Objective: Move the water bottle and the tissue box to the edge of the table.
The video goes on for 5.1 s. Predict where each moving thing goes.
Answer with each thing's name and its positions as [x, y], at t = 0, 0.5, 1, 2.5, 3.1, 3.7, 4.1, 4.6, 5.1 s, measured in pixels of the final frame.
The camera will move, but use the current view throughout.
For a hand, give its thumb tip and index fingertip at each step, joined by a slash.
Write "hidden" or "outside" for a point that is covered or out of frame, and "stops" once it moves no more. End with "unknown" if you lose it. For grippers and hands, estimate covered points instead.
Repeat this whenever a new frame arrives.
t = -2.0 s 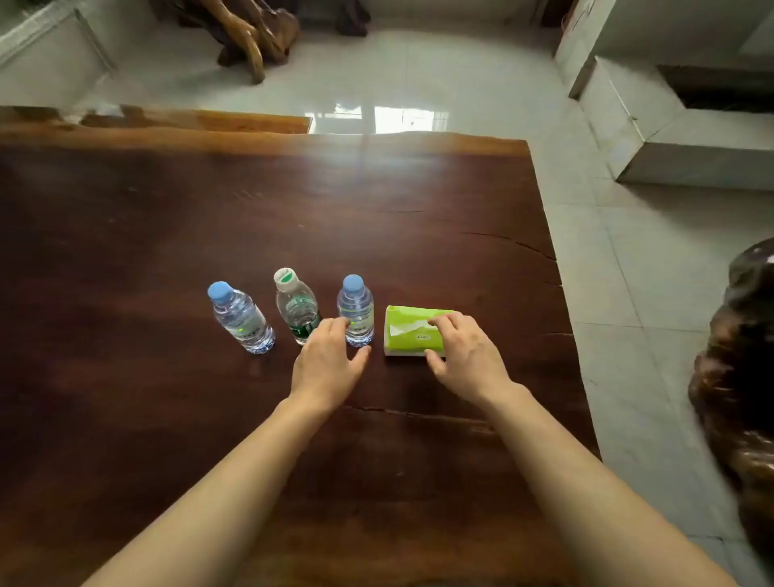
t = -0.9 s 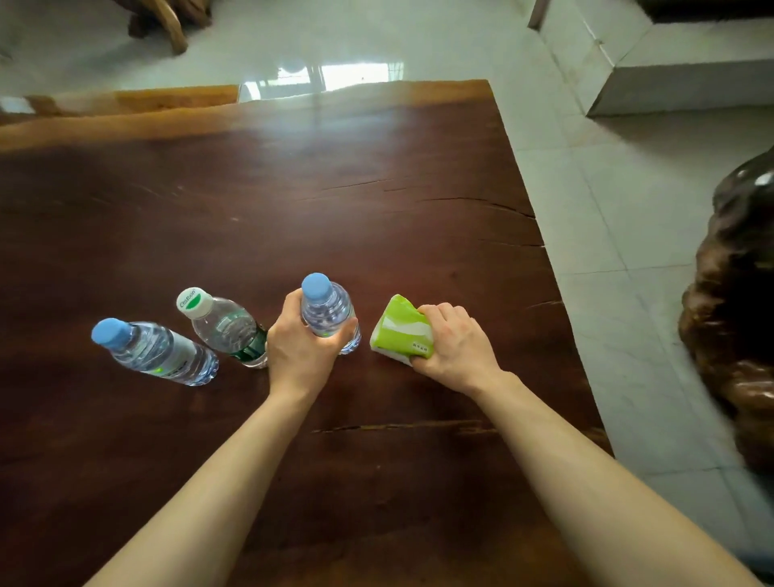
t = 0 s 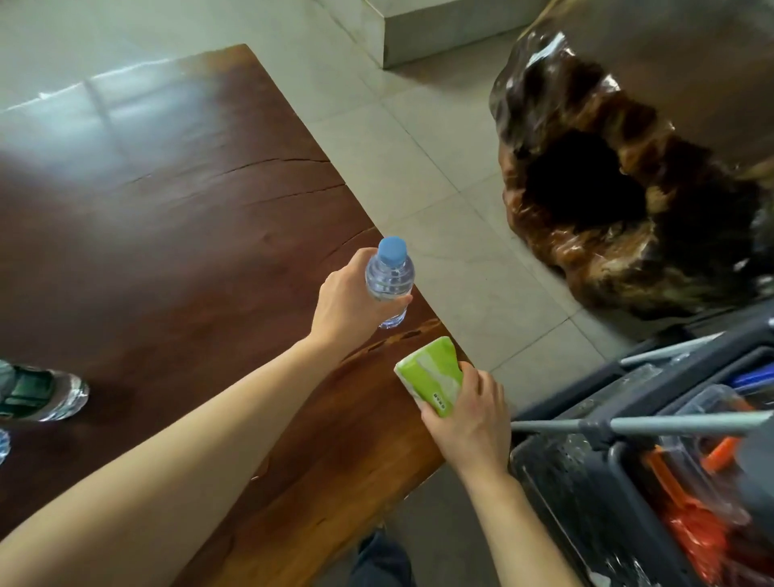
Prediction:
blue-capped water bottle: [389, 278] [401, 292] [399, 298] stops
blue-capped water bottle: [4, 445] [4, 445] [4, 445] outside [77, 330] [276, 209] [306, 202] stops
white-capped water bottle with green label: [30, 393] [30, 393] [30, 393] [38, 371] [184, 292] [343, 251] [348, 248] [346, 248] [344, 255]
green tissue pack: [433, 376] [438, 381] [449, 394] stops
left hand: [410, 295]/[385, 261] [417, 311]/[396, 274] [284, 363]/[270, 340] outside [48, 324]/outside [279, 205]/[258, 173] [313, 201]/[295, 168] [302, 222]/[275, 173] [216, 366]/[214, 339]
right hand: [413, 399]/[460, 363] [422, 405]/[469, 367] [365, 409]/[370, 366] outside [111, 310]/[154, 260] [303, 243]/[350, 226] [313, 240]/[357, 228] [307, 260]/[371, 239] [310, 378]/[336, 348]

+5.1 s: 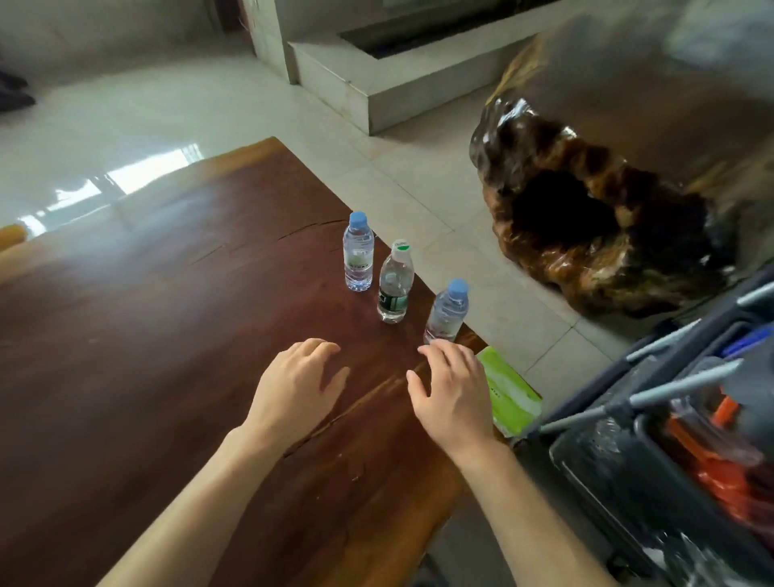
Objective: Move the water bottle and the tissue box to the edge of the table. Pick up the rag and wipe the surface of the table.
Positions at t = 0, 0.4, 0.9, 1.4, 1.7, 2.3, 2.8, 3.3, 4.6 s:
purple rag: hidden outside outside outside outside outside [514, 574] [397, 539] [306, 549]
left hand: [344, 374]/[335, 357] [528, 502]/[512, 452] outside outside outside outside [452, 551]/[452, 556] [352, 547]/[345, 541] outside
right hand: [411, 374]/[422, 352] [633, 545]/[649, 497] outside outside outside outside [529, 495]/[516, 487] [409, 502]/[402, 461] outside/[280, 570]

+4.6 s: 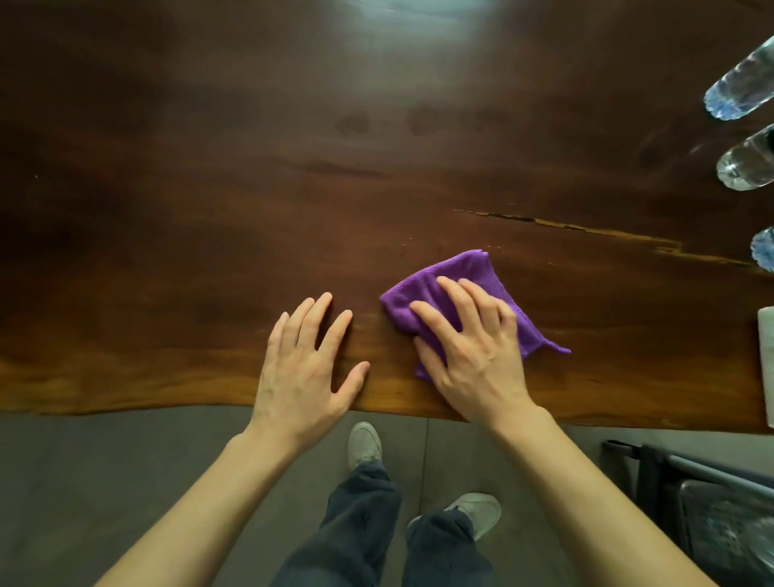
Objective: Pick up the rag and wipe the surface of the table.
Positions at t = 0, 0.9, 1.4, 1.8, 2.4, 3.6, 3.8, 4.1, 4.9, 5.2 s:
purple rag: [460, 309] [433, 262] [505, 356] [502, 355] [500, 273] [347, 153] [449, 137] [562, 133] [419, 182] [472, 241]
left hand: [362, 362]/[343, 314] [362, 363]/[343, 315] [362, 368]/[338, 316] [362, 368]/[338, 315] [347, 293]/[330, 251] [352, 212]/[327, 172] [353, 210]/[328, 169] [353, 209]/[328, 168] [342, 235]/[326, 202] [356, 279]/[342, 243]
right hand: [422, 337]/[426, 302] [394, 272]/[397, 242] [483, 380]/[482, 344] [469, 368]/[483, 330] [504, 261]/[509, 225] [338, 134]/[331, 125] [435, 121]/[433, 107] [555, 104]/[567, 99] [410, 154]/[413, 147] [471, 227]/[475, 214]

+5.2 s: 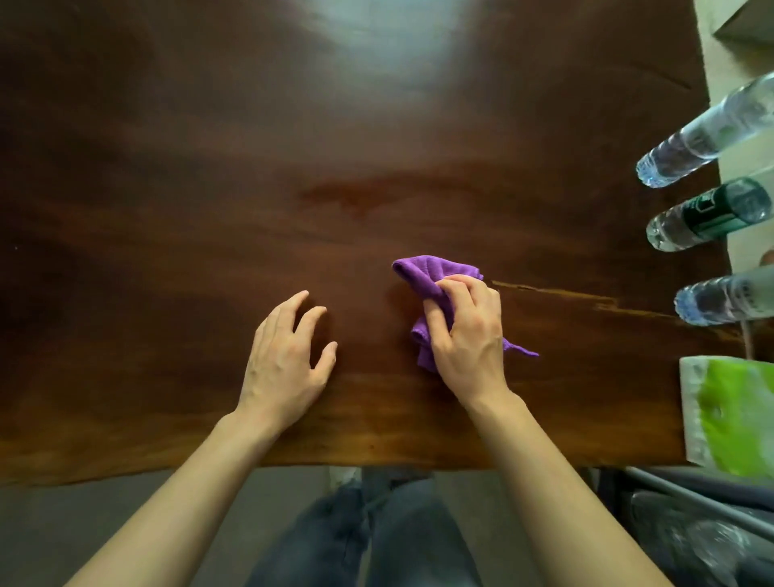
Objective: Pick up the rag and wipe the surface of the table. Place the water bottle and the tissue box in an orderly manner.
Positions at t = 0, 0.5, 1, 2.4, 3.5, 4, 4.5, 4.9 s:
blue-capped water bottle: [732, 298] [732, 298] [732, 298] [721, 290] [468, 131] stops
green tissue pack: [732, 414] [732, 414] [732, 414] [687, 378] [531, 185] [545, 180] [558, 177] [558, 177]
purple rag: [438, 300] [459, 381] [454, 400] stops
left hand: [332, 348]/[318, 313] [358, 419]/[342, 369] [488, 366]/[489, 344] [737, 325]/[740, 273] [494, 151]/[462, 118] [488, 182]/[443, 126] [565, 209]/[551, 191] [703, 168]/[681, 122]
right hand: [433, 304]/[436, 291] [440, 411]/[456, 394] [624, 424]/[623, 413] [694, 396]/[761, 370] [537, 204]/[536, 146] [553, 216]/[560, 128] [693, 234]/[695, 227] [756, 226]/outside

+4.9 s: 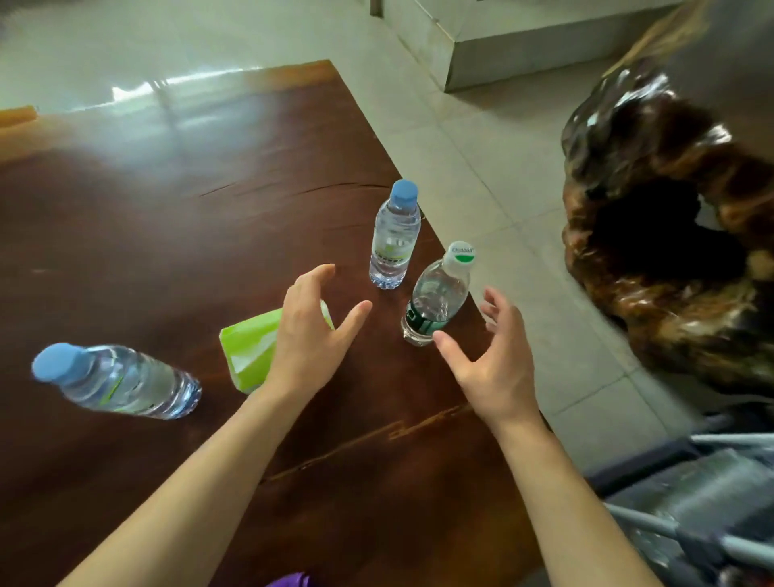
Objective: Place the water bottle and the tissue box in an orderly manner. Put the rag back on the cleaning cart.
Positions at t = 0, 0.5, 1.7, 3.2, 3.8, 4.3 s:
blue-capped water bottle: [394, 236] [396, 231] outside outside outside outside
white-capped water bottle with green label: [438, 294] [439, 293] [192, 533] outside stops
purple rag: [290, 581] [290, 581] [290, 581] [290, 581] [290, 581] outside
left hand: [367, 306]/[335, 269] [414, 250]/[390, 209] outside outside outside outside
right hand: [435, 334]/[484, 290] [414, 309]/[447, 277] outside/[198, 485] outside/[51, 386] outside outside

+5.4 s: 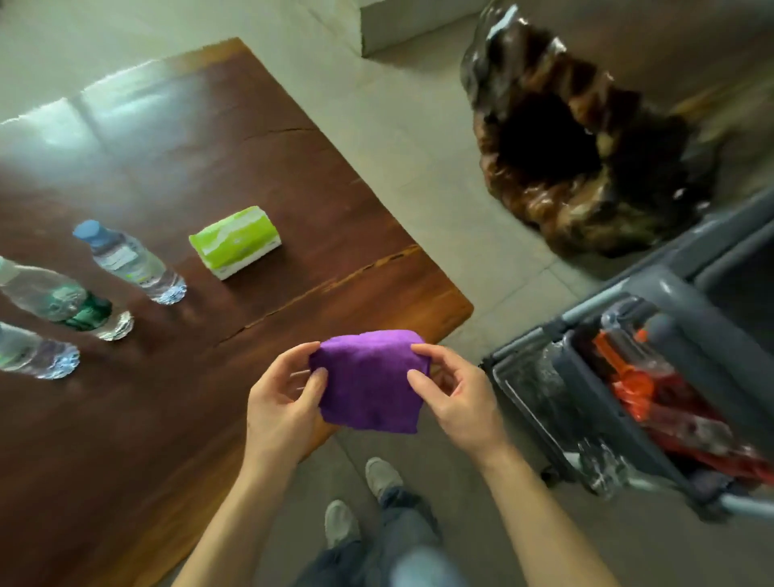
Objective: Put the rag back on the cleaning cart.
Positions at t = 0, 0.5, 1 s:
purple rag: [370, 380] [712, 446] outside
left hand: [324, 374]/[324, 349] [701, 368]/[748, 358] outside
right hand: [410, 375]/[410, 351] outside outside

